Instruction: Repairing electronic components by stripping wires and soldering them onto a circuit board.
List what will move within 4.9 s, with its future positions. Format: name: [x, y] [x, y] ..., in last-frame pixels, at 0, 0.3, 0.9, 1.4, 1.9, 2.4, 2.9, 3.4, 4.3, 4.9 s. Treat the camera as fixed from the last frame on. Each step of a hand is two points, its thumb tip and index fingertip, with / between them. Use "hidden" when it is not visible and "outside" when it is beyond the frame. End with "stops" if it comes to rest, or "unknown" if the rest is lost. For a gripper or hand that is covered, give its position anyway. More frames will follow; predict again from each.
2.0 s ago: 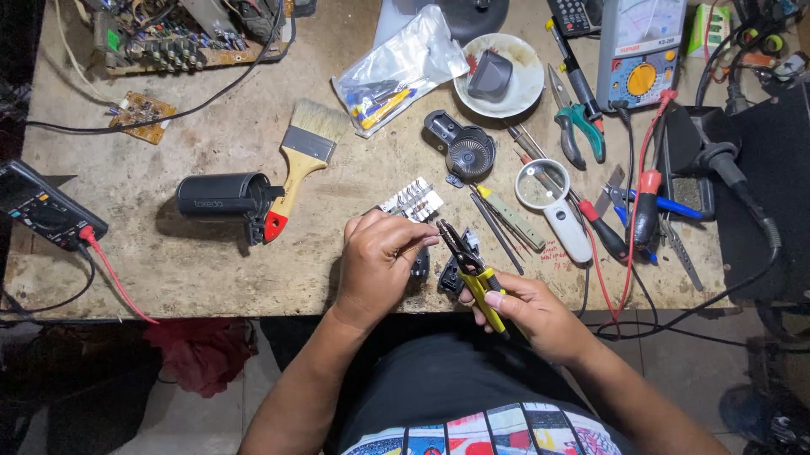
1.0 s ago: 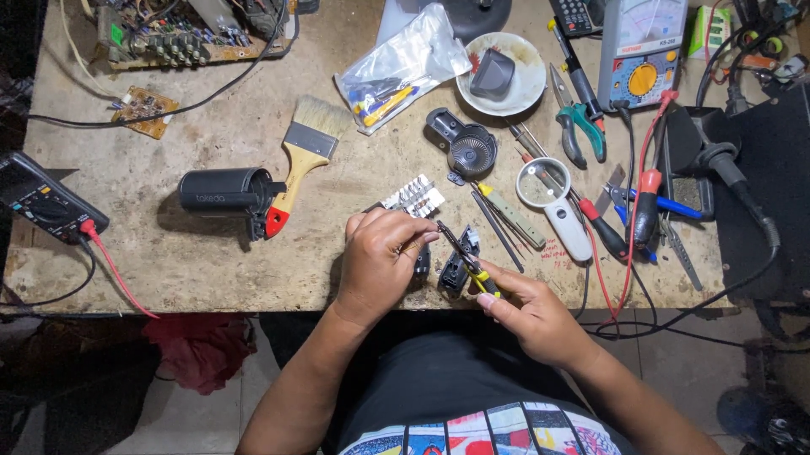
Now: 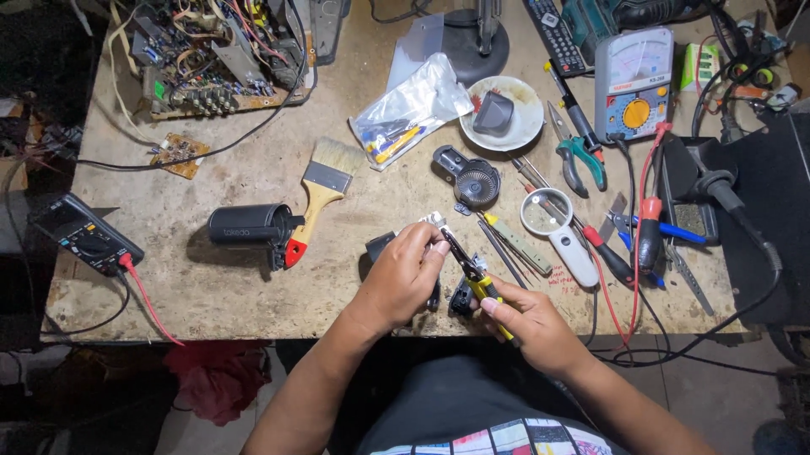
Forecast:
yellow-handled wire stripper: [480, 283] [479, 286] [494, 266] [526, 251] [545, 220] [581, 178] [569, 170] [570, 182] [577, 183] [577, 183]
hair dryer heater and motor assembly with wires: [413, 233] [424, 224] [429, 237] [424, 247] [407, 253] [408, 253] [411, 239] [415, 248] stops
left hand: [443, 243]/[441, 247] [455, 253]/[426, 257] [460, 251]/[417, 253] [446, 274]/[427, 220] [406, 301]/[381, 265] [390, 285]/[370, 247] [400, 272]/[373, 242] [371, 304]/[342, 279] [308, 259]/[247, 249] [359, 339]/[350, 329]
right hand: [487, 303]/[469, 282] [483, 302]/[465, 300] [499, 292]/[489, 260] [518, 277]/[536, 228] [531, 253]/[554, 209] [562, 209]/[591, 165] [548, 195]/[576, 160] [555, 228]/[572, 193] [499, 261]/[503, 250] [429, 404]/[418, 385]

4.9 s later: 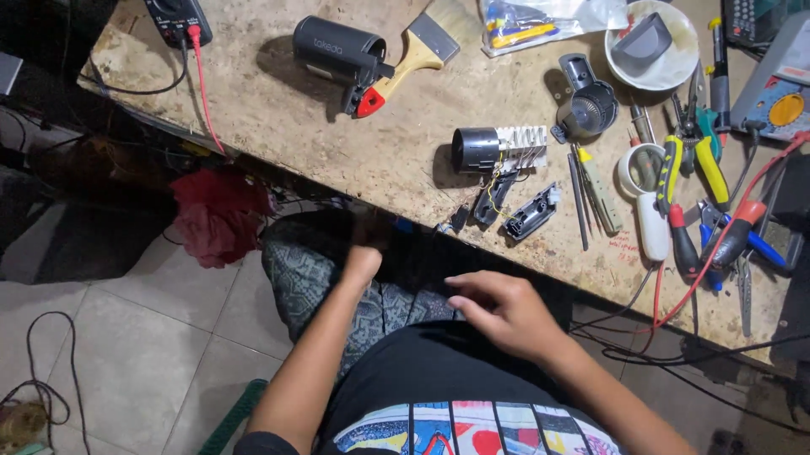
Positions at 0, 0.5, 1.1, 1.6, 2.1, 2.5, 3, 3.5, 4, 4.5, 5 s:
grey soldering iron: outside outside outside outside outside outside outside outside outside outside [663, 268]
thin solder wire: hidden hidden [440, 295] [499, 266] [433, 167] [439, 159] [442, 142] [437, 146] [435, 151] [446, 155] [438, 170]
blue-handled cutters: [725, 230] [725, 230] [725, 230] [725, 230] [745, 236] [740, 242] [724, 239] stops
left hand: [379, 235]/[373, 222] [376, 248]/[383, 236] [405, 264]/[403, 246] [464, 263]/[469, 265] [416, 178]/[424, 186] [428, 166]/[434, 172] [423, 155]/[430, 158] [419, 158]/[427, 164] [420, 161]/[427, 166] [430, 166]/[436, 173] [428, 181]/[433, 174]
right hand: [454, 300]/[448, 280] [377, 282]/[373, 280] [476, 317]/[473, 307] [638, 299]/[620, 298] [745, 263]/[785, 250] [727, 273]/[744, 245] [774, 263]/outside outside outside outside [715, 296]/[693, 275]

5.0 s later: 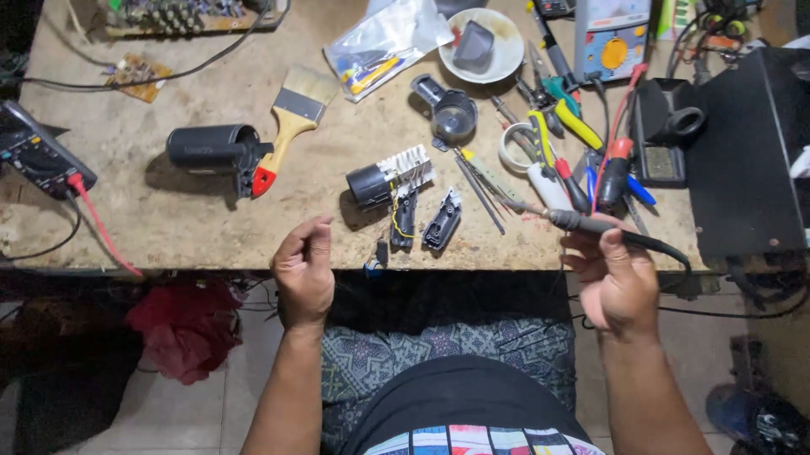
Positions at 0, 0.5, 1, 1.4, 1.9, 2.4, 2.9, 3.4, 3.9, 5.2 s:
grey soldering iron: [572, 221] [503, 205] [494, 207] [505, 235] [500, 240] stops
thin solder wire: [332, 215] [360, 213] [384, 213] [404, 251] [407, 245] stops
left hand: [324, 228]/[329, 220] [348, 218]/[344, 215] [369, 219]/[362, 223] [396, 261]/[386, 264] [398, 255]/[388, 256] stops
right hand: [611, 232]/[594, 219] [533, 206]/[511, 203] [526, 204]/[505, 201] [535, 233]/[520, 228] [526, 241]/[511, 235] stops

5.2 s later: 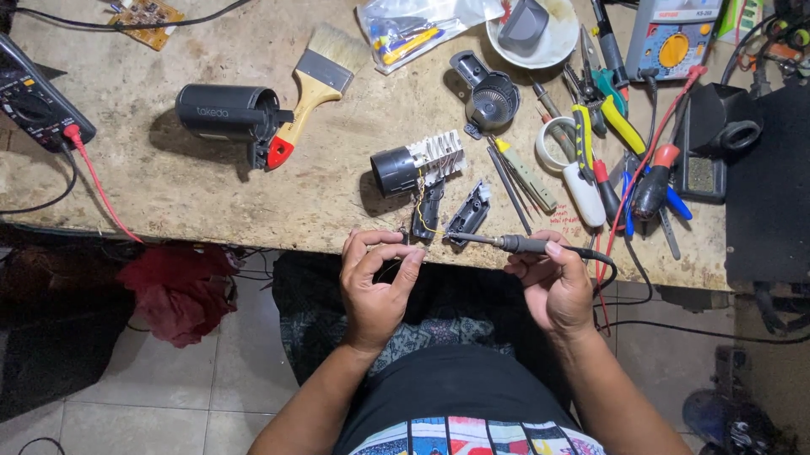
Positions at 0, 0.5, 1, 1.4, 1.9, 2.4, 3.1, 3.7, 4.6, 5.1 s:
grey soldering iron: [519, 244] [518, 244] [519, 244] [518, 245] [519, 244] [553, 229] [549, 227] [555, 229] stops
thin solder wire: [430, 244] [429, 244] [429, 243] [430, 243] [430, 244] [419, 211] [465, 211] stops
left hand: [423, 251]/[413, 254] [423, 251]/[412, 253] [424, 250]/[413, 252] [424, 251]/[414, 251] [424, 251]/[415, 251] [408, 226]/[406, 230] [453, 219]/[444, 227] [451, 213]/[447, 219] stops
right hand: [552, 247]/[534, 238] [551, 247]/[532, 238] [549, 246]/[531, 237] [549, 245]/[531, 238] [548, 245]/[530, 237] [589, 238]/[569, 226] [577, 236]/[562, 227] [591, 236]/[575, 225] [588, 243]/[574, 230] [586, 242]/[572, 229]

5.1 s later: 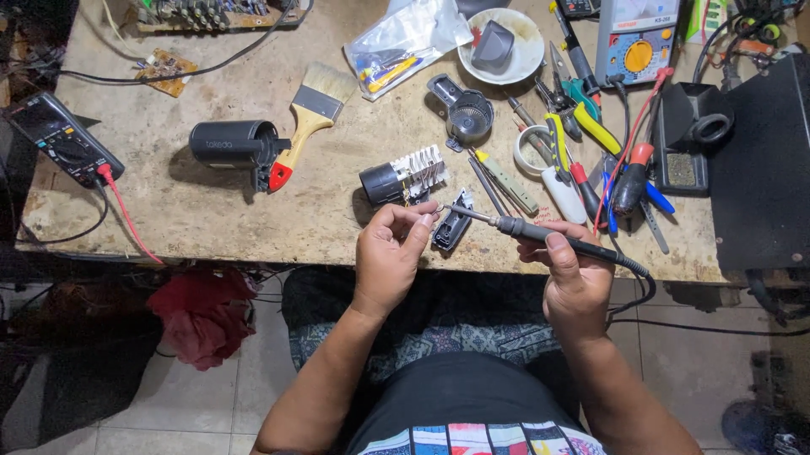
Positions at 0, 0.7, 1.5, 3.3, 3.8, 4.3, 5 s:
grey soldering iron: [521, 229] [521, 228] [590, 224] [712, 151] [717, 142] stops
right hand: [555, 235]/[543, 225] [555, 235]/[545, 222] [626, 236]/[615, 226] [704, 151]/[716, 141] [685, 194]/[696, 168] [659, 199]/[676, 173] outside

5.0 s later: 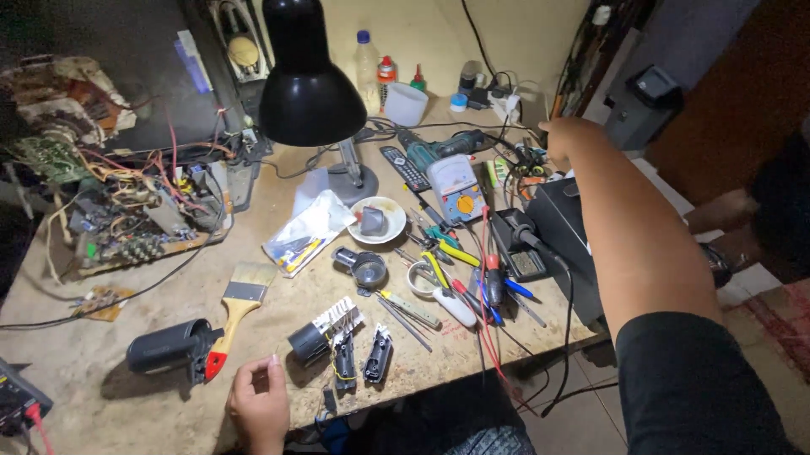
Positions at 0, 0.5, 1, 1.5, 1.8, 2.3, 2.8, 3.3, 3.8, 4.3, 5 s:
left hand: [274, 361]/[272, 365] [275, 362]/[273, 365] [273, 360]/[272, 364] [258, 362]/[259, 366] [264, 360]/[263, 363] [264, 365]/[268, 370] [342, 399]/[310, 411] [335, 394]/[306, 403] [330, 387]/[304, 395] [342, 381]/[316, 391] [334, 387]/[325, 390]
right hand: [576, 156]/[537, 124] [543, 152]/[530, 122] [434, 335]/[423, 313] [393, 353]/[390, 345] [389, 355]/[390, 349] [387, 363]/[389, 360] [363, 408]/[361, 402] [355, 408]/[349, 393] [345, 416]/[348, 396] [347, 396]/[349, 387] [356, 382]/[351, 384]

